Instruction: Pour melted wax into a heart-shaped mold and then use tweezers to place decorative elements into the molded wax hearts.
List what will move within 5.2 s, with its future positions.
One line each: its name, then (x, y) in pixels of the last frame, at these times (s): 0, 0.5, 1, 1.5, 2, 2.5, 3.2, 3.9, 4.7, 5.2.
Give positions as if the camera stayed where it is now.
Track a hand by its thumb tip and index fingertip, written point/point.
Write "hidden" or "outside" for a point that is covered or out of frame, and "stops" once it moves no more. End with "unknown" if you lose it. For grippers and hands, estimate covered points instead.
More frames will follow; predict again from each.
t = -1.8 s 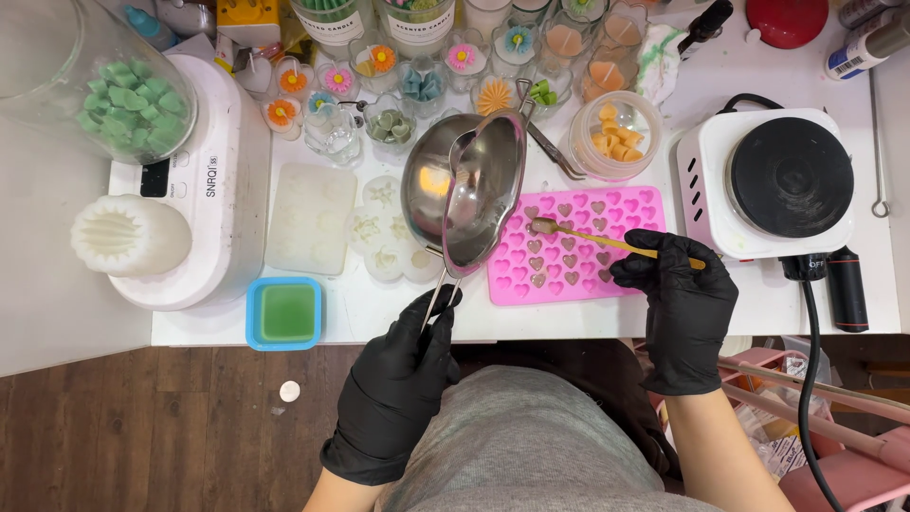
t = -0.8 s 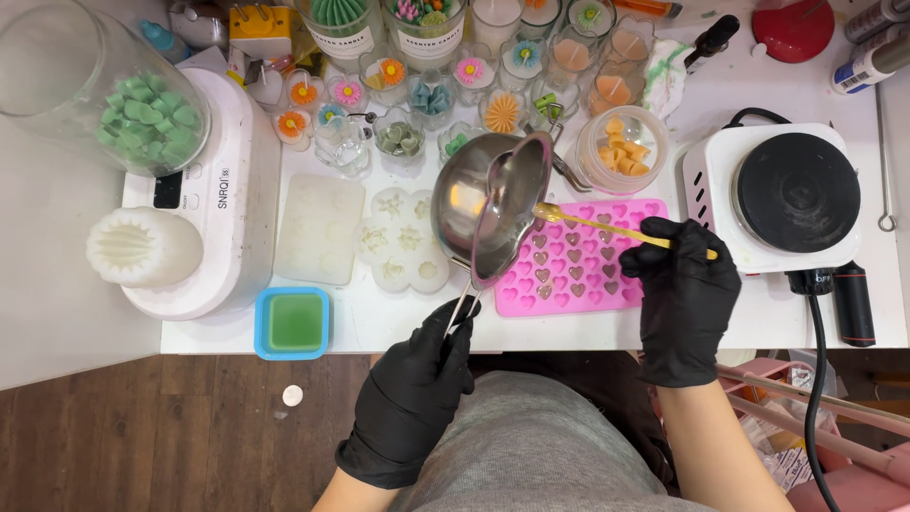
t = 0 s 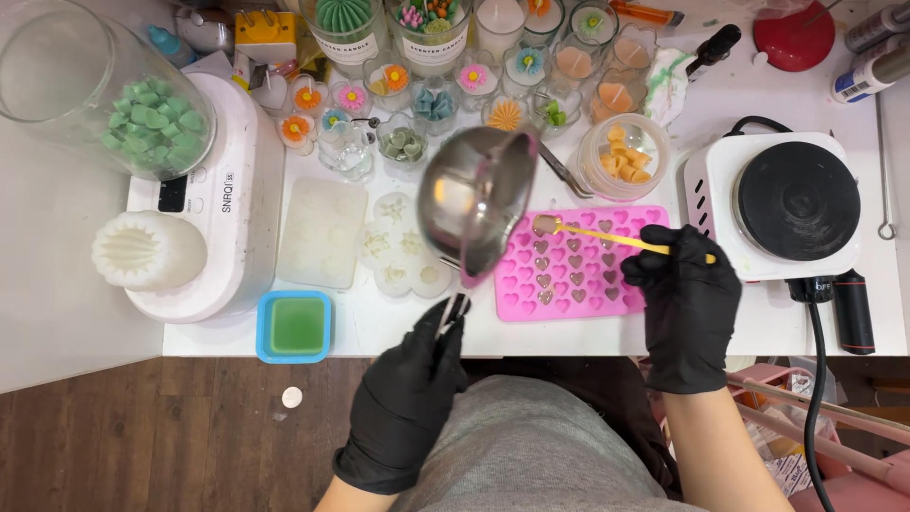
steel melting pot with wire handle: (476, 199) (477, 198) (521, 207) (490, 202) (478, 199) (514, 215) (508, 205) (482, 204) (489, 212) (784, 259)
long gold spoon: (624, 240) (619, 253) (616, 239) (620, 254) (623, 279) (618, 240) (609, 267) (612, 308) (643, 301) outside
left hand: (456, 351)/(455, 299) (456, 344)/(456, 297) (483, 355)/(483, 302) (461, 349)/(464, 299) (454, 344)/(458, 298) (473, 353)/(479, 308) (474, 349)/(476, 301) (454, 346)/(457, 298) (465, 347)/(471, 311) (648, 362)/(651, 372)
right hand: (693, 242)/(673, 234) (671, 259)/(658, 254) (662, 247)/(651, 233) (688, 252)/(663, 246) (667, 289)/(658, 279) (676, 255)/(664, 239) (674, 267)/(647, 260) (646, 320)/(643, 314) (703, 305)/(682, 298) outside

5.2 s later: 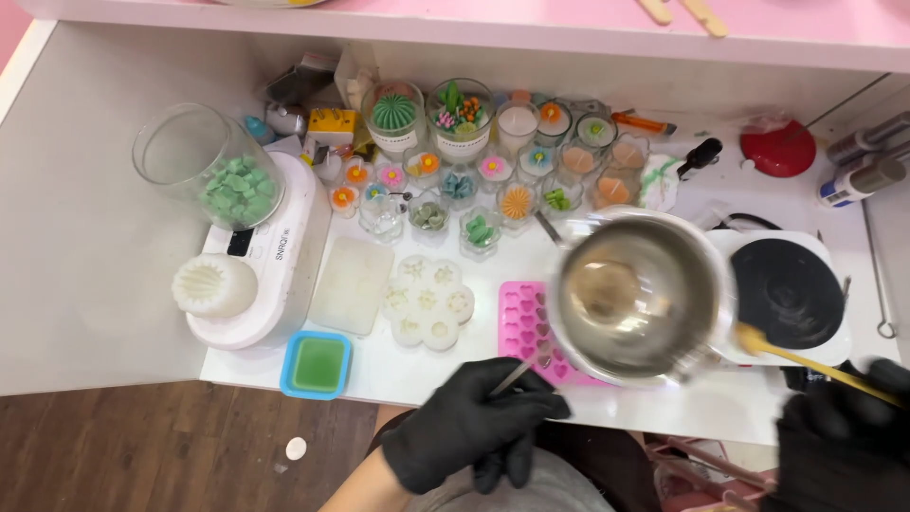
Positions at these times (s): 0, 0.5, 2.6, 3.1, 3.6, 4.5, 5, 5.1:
steel melting pot with wire handle: (637, 297) (715, 254) (728, 246) stops
long gold spoon: (828, 370) (875, 325) (759, 284) stops
small flower-shaped glass cup: (428, 218) (428, 218) (336, 228) (525, 191) (753, 217) (781, 226) (589, 236) (517, 261)
left hand: (543, 401)/(555, 411) (651, 327)/(646, 348) (360, 241)/(319, 210) (544, 218)/(506, 157) (708, 231)/(764, 194) (750, 270)/(802, 196) (610, 264)/(593, 214) (541, 288)/(521, 239)
right hand: (895, 383)/(844, 379) outside unknown

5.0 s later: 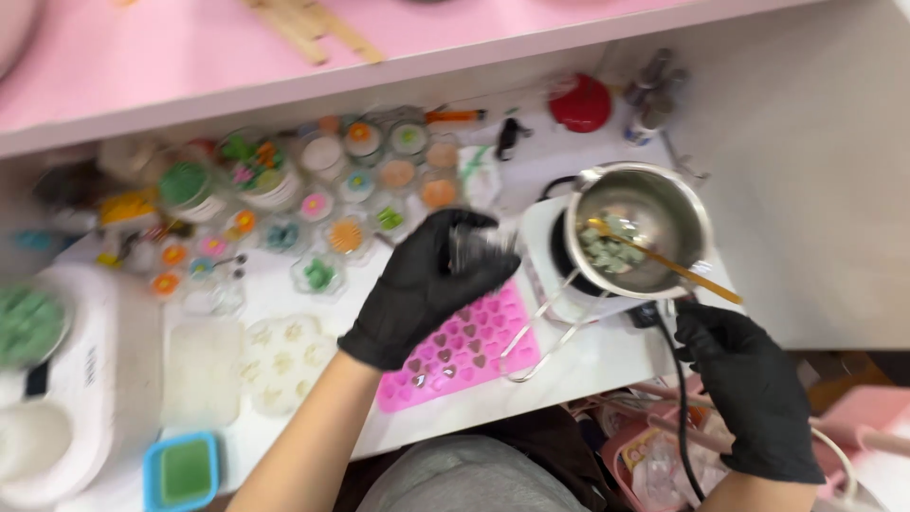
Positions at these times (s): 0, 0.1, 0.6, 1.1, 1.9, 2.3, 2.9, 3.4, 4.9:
small flower-shaped glass cup: (481, 249) (425, 284) (276, 298) (285, 284) (260, 293) stops
metal tweezers: (398, 252) (398, 252) (398, 252) (398, 252) (401, 285) (369, 304) (409, 335) (466, 313) (441, 320)
left hand: (508, 270)/(491, 222) (454, 304)/(431, 257) (305, 306)/(255, 275) (308, 299)/(266, 264) (382, 284)/(389, 270) (384, 320)/(373, 303) (374, 361)/(380, 340) (346, 369)/(344, 345) (360, 373)/(357, 351)
right hand: (689, 324)/(691, 323) (652, 319)/(661, 306) (681, 326)/(678, 303) (667, 305)/(653, 318) (507, 391)/(519, 399) (450, 343)/(435, 351) (415, 342)/(405, 327) (446, 322)/(440, 298) (428, 326)/(423, 310)

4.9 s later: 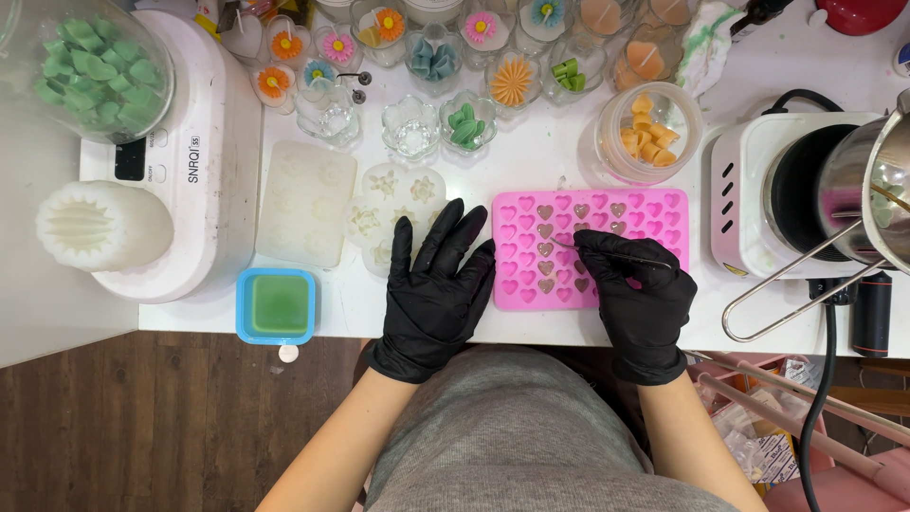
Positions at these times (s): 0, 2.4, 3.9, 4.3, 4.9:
metal tweezers: (614, 256) (614, 262) (606, 282) (607, 278) (597, 279)
right hand: (584, 253)/(591, 233) (583, 259)/(592, 253) (588, 273)/(584, 259) (578, 267)/(596, 265) (565, 263)/(577, 258)

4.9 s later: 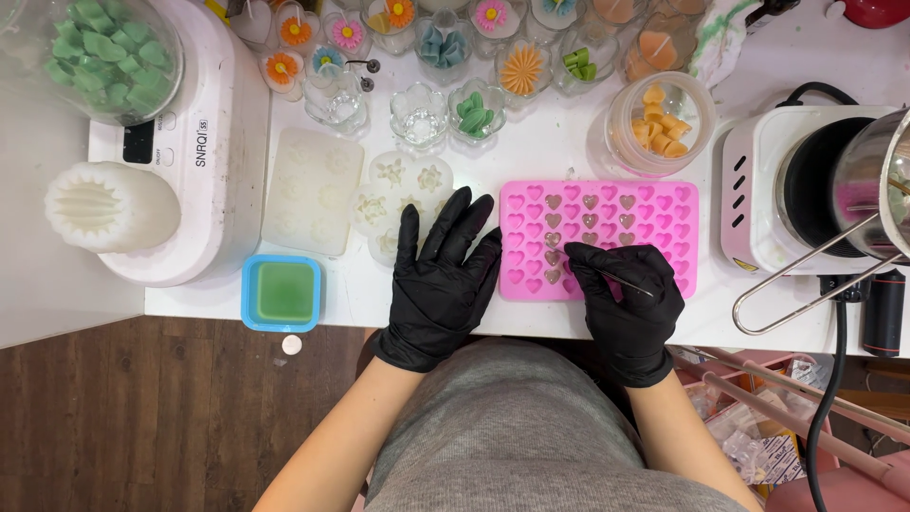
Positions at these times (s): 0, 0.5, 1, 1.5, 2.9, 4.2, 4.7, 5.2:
metal tweezers: (607, 273) (615, 261) (621, 255) (634, 279) (621, 281) (616, 289) (622, 293) (623, 297)
left hand: (493, 260)/(497, 233) (493, 261)/(499, 226) (493, 261)/(501, 226) (532, 297)/(514, 241) (531, 298)/(518, 239) (531, 298)/(521, 238) (528, 293)/(517, 274) (524, 292)/(520, 276)
right hand: (574, 257)/(587, 252) (586, 255)/(597, 243) (591, 249)/(605, 247) (605, 268)/(619, 266) (591, 274)/(604, 267) (587, 283)/(603, 275) (592, 286)/(602, 274) (595, 291)/(607, 283)

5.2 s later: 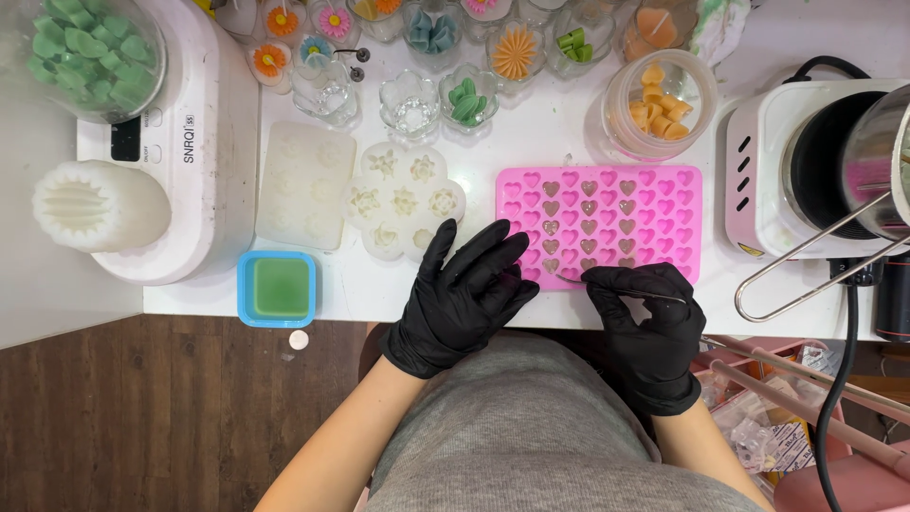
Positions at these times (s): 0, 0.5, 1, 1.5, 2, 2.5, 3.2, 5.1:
metal tweezers: (623, 290) (665, 290) (650, 276) (636, 249) (625, 251) (647, 236) (622, 243) (625, 255)
left hand: (521, 287)/(516, 271) (527, 289)/(514, 267) (532, 291)/(516, 248) stops
right hand: (595, 284)/(606, 276) (640, 285)/(656, 275) (616, 270)/(636, 259) (608, 246)/(621, 234) (593, 248)/(605, 235) (615, 231)/(625, 218) (592, 242)/(598, 225) (595, 260)/(609, 258)

